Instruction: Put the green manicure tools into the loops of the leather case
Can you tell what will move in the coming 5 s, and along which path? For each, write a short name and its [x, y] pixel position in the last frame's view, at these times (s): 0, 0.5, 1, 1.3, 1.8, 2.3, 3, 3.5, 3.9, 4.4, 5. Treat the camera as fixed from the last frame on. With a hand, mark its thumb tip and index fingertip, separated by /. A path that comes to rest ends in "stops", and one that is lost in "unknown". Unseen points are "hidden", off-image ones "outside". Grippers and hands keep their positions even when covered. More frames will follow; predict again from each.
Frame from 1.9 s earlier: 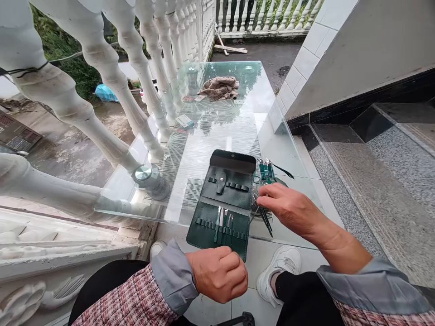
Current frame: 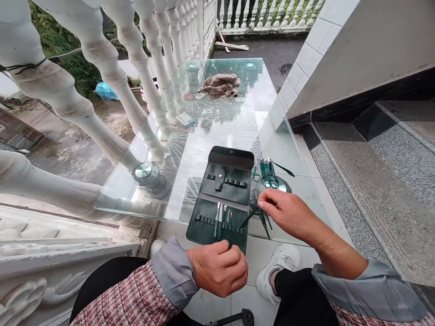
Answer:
green stick with steel tip: [299, 209] [299, 209] [299, 209] [296, 206] [292, 202] [294, 202] [269, 207] [246, 211] [242, 214] [239, 221] [242, 219]
right hand: [261, 201]/[265, 211] [250, 205]/[252, 213] [249, 215]/[250, 222] [261, 206]/[254, 205] [298, 202]/[298, 207] [298, 200]/[300, 207] [266, 203]/[261, 185] [247, 203]/[247, 195] [246, 201]/[242, 197] [244, 208]/[238, 212] [280, 192]/[269, 186]

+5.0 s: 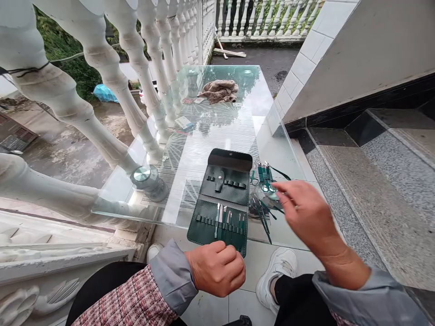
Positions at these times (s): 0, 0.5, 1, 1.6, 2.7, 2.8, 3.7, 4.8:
thin green manicure stick: [275, 207] [285, 211] [282, 210] [272, 214] [266, 216] [255, 216] [247, 216] [247, 224]
right hand: [278, 196]/[267, 191] [286, 203]/[287, 207] [284, 202]/[287, 208] [281, 208]/[282, 214] [264, 204]/[260, 193] [255, 204]/[251, 195] [240, 198]/[240, 198] [280, 193]/[273, 188]

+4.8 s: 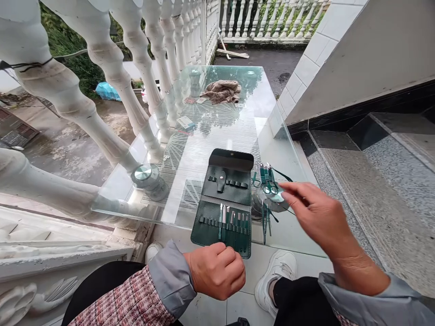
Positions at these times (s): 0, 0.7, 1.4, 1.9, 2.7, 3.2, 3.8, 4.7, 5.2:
green cuticle pusher: [273, 215] [278, 212] [276, 208] [232, 213] [281, 194] [228, 210] [222, 213] [219, 222] [219, 227]
left hand: [241, 273]/[241, 266] [245, 271]/[243, 265] [240, 280]/[238, 273] [234, 284]/[231, 275] [246, 286]/[243, 277] [242, 286]/[238, 277] [234, 277]/[233, 268] stops
right hand: [284, 195]/[276, 190] [287, 206]/[286, 211] [271, 196]/[269, 183] [234, 195]/[232, 186] [295, 181]/[298, 179] [231, 195]/[233, 193] [222, 195]/[222, 194] [221, 203]/[218, 208] [219, 209]/[210, 213]

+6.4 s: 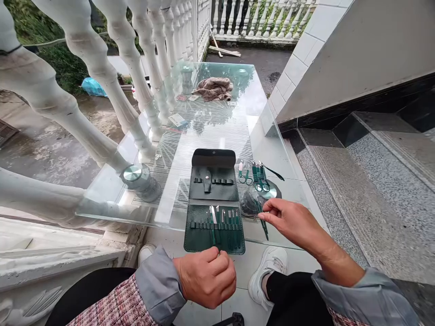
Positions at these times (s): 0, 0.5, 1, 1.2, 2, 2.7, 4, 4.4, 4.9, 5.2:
long dark green tweezers: [264, 224] [268, 221] [271, 215] [281, 214] hidden hidden hidden [280, 213] stops
slender green nail tool: hidden hidden [260, 210] [260, 210] [260, 210] [260, 210] [260, 210] [260, 210] [258, 199] [258, 199]
right hand: [261, 213]/[267, 216] [263, 205]/[266, 211] [270, 202]/[270, 208] [277, 199]/[277, 204] [262, 207]/[262, 213] [255, 195]/[255, 201] [263, 198]/[256, 199] [265, 191]/[259, 188] [263, 198]/[255, 199] [264, 198]/[256, 198]

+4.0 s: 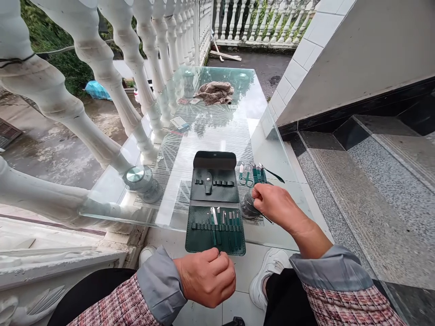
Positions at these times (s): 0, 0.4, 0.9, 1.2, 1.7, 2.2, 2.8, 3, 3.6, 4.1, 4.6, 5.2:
dark green leather case: [215, 202] [215, 202] [215, 202] [215, 202] [216, 203] [215, 205] [216, 205] [216, 206] [210, 205] [209, 205] [219, 212] [221, 210]
slender green nail tool: [260, 211] [260, 211] [258, 201] [258, 201] [240, 208] [207, 214] [205, 215] [205, 215] [201, 215] [203, 216] [209, 222] [216, 227]
left hand: [231, 283]/[232, 273] [230, 284]/[231, 274] [231, 284]/[232, 274] [231, 283]/[232, 273] [232, 286]/[229, 277] [230, 288]/[227, 281] [228, 285]/[226, 277] [228, 285]/[225, 277] [226, 283]/[222, 277] [177, 231]/[176, 241] [204, 244]/[204, 257] [210, 242]/[211, 255]
right hand: [263, 200]/[257, 201] [266, 193]/[259, 190] [264, 199]/[256, 200] [265, 200]/[256, 200] [244, 204]/[243, 205] [208, 203]/[207, 195] [207, 202]/[204, 196] [207, 203]/[203, 197] [205, 216]/[197, 206] [203, 204]/[201, 197] [209, 217]/[201, 210] [214, 214]/[210, 218]

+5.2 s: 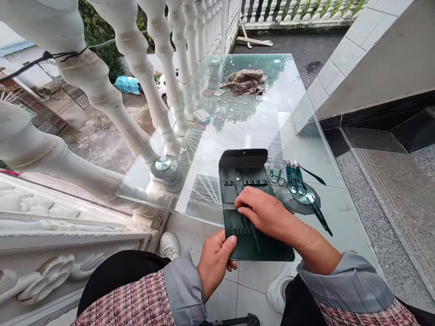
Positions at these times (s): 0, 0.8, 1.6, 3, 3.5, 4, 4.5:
thin dark manicure needle: hidden hidden [288, 209] [246, 208] [245, 209] [241, 206] [242, 210]
left hand: [238, 236]/[237, 248] [242, 235]/[239, 249] [253, 239]/[247, 251] [254, 246]/[252, 255] [255, 246]/[251, 255] stops
right hand: [242, 208]/[238, 211] [274, 205]/[271, 209] [294, 208]/[294, 210] [246, 206]/[244, 200] [248, 204]/[243, 195] [246, 207]/[239, 195] [246, 211]/[237, 197]

